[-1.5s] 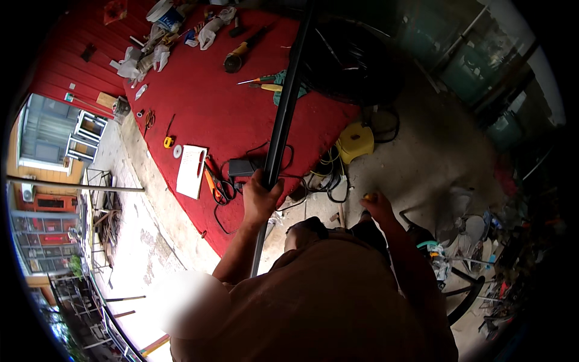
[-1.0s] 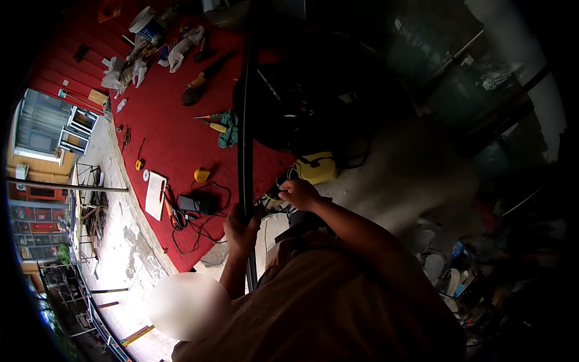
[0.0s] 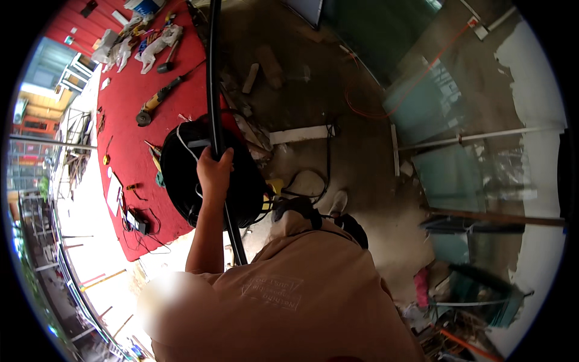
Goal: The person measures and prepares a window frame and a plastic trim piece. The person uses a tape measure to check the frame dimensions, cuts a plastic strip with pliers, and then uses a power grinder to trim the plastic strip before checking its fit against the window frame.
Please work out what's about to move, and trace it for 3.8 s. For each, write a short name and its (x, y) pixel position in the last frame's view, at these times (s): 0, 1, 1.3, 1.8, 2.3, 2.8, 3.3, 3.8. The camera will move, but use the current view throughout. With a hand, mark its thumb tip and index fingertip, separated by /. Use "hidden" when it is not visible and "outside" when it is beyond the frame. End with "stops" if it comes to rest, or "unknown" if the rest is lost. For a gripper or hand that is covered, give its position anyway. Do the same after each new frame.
long black plastic trim strip: (215, 127) (252, 48) (257, 45) (279, 31) (274, 35) (271, 40) (277, 34) (282, 46)
left hand: (229, 151)/(225, 155) (265, 73)/(255, 78) (272, 68)/(263, 73) (299, 48)/(294, 54) (288, 41)/(284, 47) (283, 43)/(279, 49) (286, 33)/(283, 39) (283, 38)/(281, 43)
right hand: (371, 271)/(370, 275) (388, 112)/(391, 117) (383, 82)/(386, 88) (334, 16)/(337, 18) (341, 23)/(343, 25) (304, 15)/(307, 17) (293, 14)/(296, 15) (254, 22)/(253, 24)

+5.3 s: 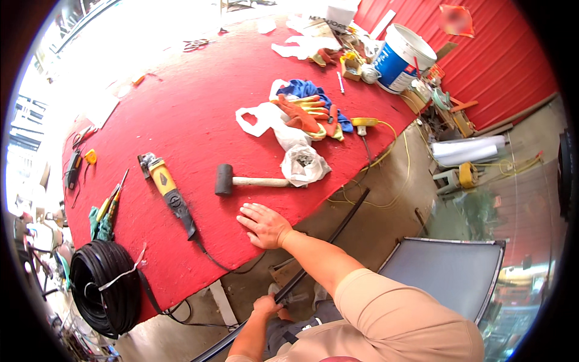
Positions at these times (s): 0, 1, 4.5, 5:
long black plastic trim strip: (291, 284) (284, 292) (299, 270) (301, 270)
left hand: (283, 307)/(273, 300) (264, 322)/(254, 318) (266, 288)/(261, 283) (272, 290)/(269, 294)

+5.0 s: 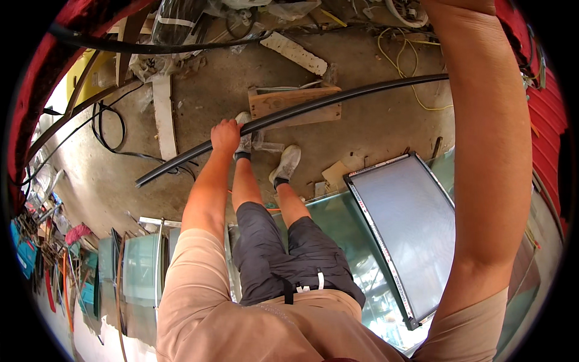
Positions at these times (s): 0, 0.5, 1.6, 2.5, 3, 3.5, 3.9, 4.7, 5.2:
long black plastic trim strip: (294, 110) (286, 111) (282, 101) stops
yellow and black angle grinder: hidden hidden hidden hidden (371, 211) (386, 253) (390, 241) (383, 222) (374, 207)
left hand: (240, 125)/(233, 129) (240, 121)/(234, 123) (231, 197)/(229, 187) (237, 234)/(237, 224) (286, 225)/(288, 202) (389, 262)/(386, 247) (425, 85)/(432, 33) unknown

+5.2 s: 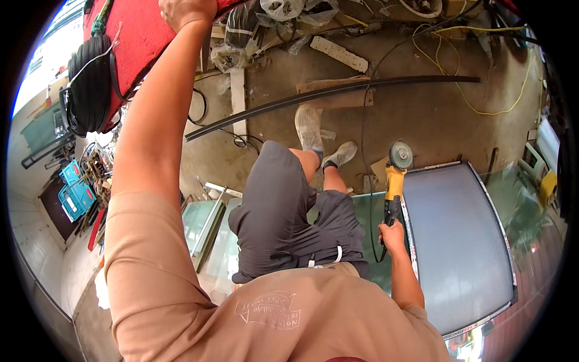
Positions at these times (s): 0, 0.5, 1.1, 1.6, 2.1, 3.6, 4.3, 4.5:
yellow and black angle grinder: (394, 186) (390, 179) (380, 157) (364, 142) (342, 127) (327, 115) stops
left hand: outside outside outside outside outside (333, 107)/(327, 110) stops
right hand: (381, 227)/(383, 225) (380, 220)/(382, 220) (373, 199)/(374, 200) (360, 185)/(362, 186) (337, 168)/(339, 170) (323, 154)/(334, 150) stops

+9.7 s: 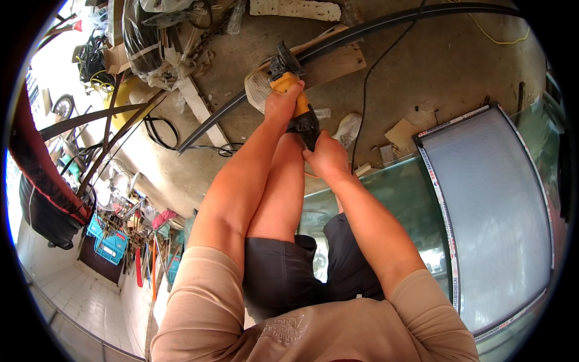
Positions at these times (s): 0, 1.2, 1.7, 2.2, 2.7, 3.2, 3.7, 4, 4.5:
long black plastic trim strip: (344, 37) (344, 37) (344, 37) (344, 37) (344, 37) (344, 37) (344, 37) (321, 54) (307, 96)
yellow and black angle grinder: (296, 99) (287, 120) (480, 153) hidden hidden hidden hidden hidden hidden
left hand: (301, 84)/(297, 91) (277, 104)/(288, 106) (31, 146)/(31, 140) (43, 97)/(38, 107) (39, 106)/(33, 116) (34, 111)/(30, 120) (27, 121)/(29, 121) unknown
right hand: (308, 154)/(322, 144) (306, 196)/(305, 185) (453, 225)/(466, 202) unknown

